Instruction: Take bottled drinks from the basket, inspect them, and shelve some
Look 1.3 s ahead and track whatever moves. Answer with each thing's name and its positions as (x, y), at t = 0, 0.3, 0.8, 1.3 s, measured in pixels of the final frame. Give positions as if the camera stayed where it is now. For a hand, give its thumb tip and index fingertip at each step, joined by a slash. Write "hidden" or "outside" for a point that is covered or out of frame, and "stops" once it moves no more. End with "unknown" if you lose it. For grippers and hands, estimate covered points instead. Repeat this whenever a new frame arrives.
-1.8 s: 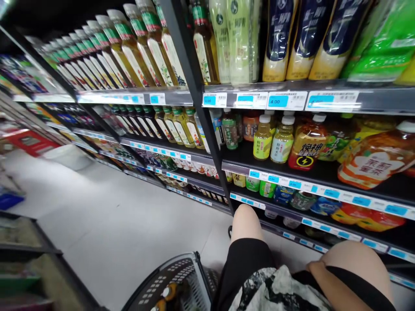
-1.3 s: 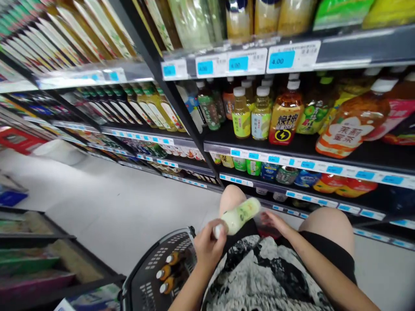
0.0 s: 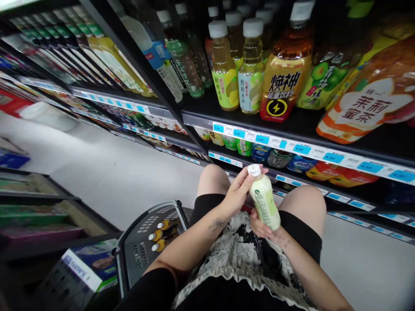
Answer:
pale green drink bottle: (265, 199) (270, 197) (270, 200) (251, 189)
left hand: (253, 175)/(262, 167) (261, 175)/(268, 167) (263, 181)/(271, 168) (242, 165)/(242, 164)

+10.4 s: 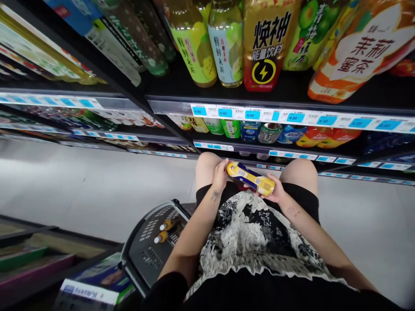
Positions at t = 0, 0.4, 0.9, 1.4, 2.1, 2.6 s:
yellow milk tea bottle with navy label: (250, 178) (243, 175) (237, 173) (242, 172) (244, 171) (246, 172)
left hand: (229, 159)/(233, 162) (224, 158)/(228, 154) (238, 165)/(236, 154) (230, 155)/(239, 152) (235, 155)/(242, 153) (240, 157)/(244, 151)
right hand: (265, 174)/(252, 180) (257, 182)/(244, 179) (242, 191)/(241, 178) (241, 188)/(246, 177) (241, 188)/(247, 178) (244, 186)/(247, 177)

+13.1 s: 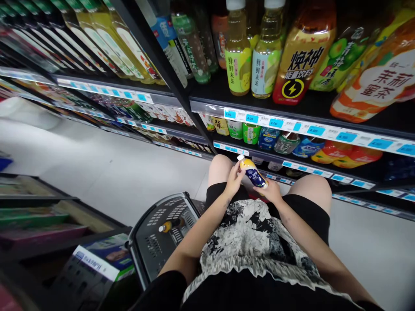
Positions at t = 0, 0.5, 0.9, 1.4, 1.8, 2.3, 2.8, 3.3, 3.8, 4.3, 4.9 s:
yellow milk tea bottle with navy label: (252, 173) (247, 173) (249, 173) (251, 173) (257, 174) (261, 176) (262, 174) (258, 173) (258, 172) stops
left hand: (246, 170)/(241, 162) (251, 178)/(237, 161) (239, 165)/(244, 163) (234, 157)/(242, 158) (241, 158)/(248, 156) (248, 159)/(251, 158) (249, 156)/(257, 154) (247, 154)/(255, 153) (248, 154)/(256, 152) (248, 154)/(256, 153) (242, 152)/(256, 151)
right hand: (253, 188)/(260, 184) (249, 189)/(254, 186) (252, 184)/(260, 176) (256, 185)/(253, 181) (268, 177)/(258, 194) (273, 177)/(261, 194) (273, 174)/(267, 196) (265, 173)/(255, 189) (265, 173)/(254, 188) (265, 173)/(255, 188) (264, 174)/(258, 179)

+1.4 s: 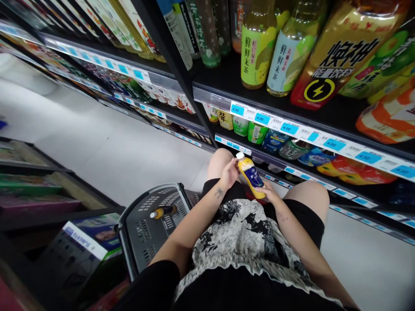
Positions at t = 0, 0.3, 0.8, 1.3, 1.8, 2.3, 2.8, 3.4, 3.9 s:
yellow milk tea bottle with navy label: (251, 176) (257, 179) (262, 182) (263, 180) (258, 177) (259, 177) (258, 176) (257, 173) (257, 168)
left hand: (235, 157)/(243, 159) (243, 160)/(250, 158) (251, 162)/(254, 161) (251, 159)/(260, 157) (250, 156)/(259, 156) (250, 156)/(260, 155) (250, 156)/(260, 156) (245, 152)/(261, 154) (255, 162)/(255, 160)
right hand: (254, 189)/(252, 184) (268, 184)/(255, 199) (274, 186)/(258, 201) (274, 181)/(264, 203) (266, 178)/(252, 193) (265, 178)/(252, 192) (265, 178)/(252, 192) (265, 179)/(257, 182) (258, 179)/(267, 175)

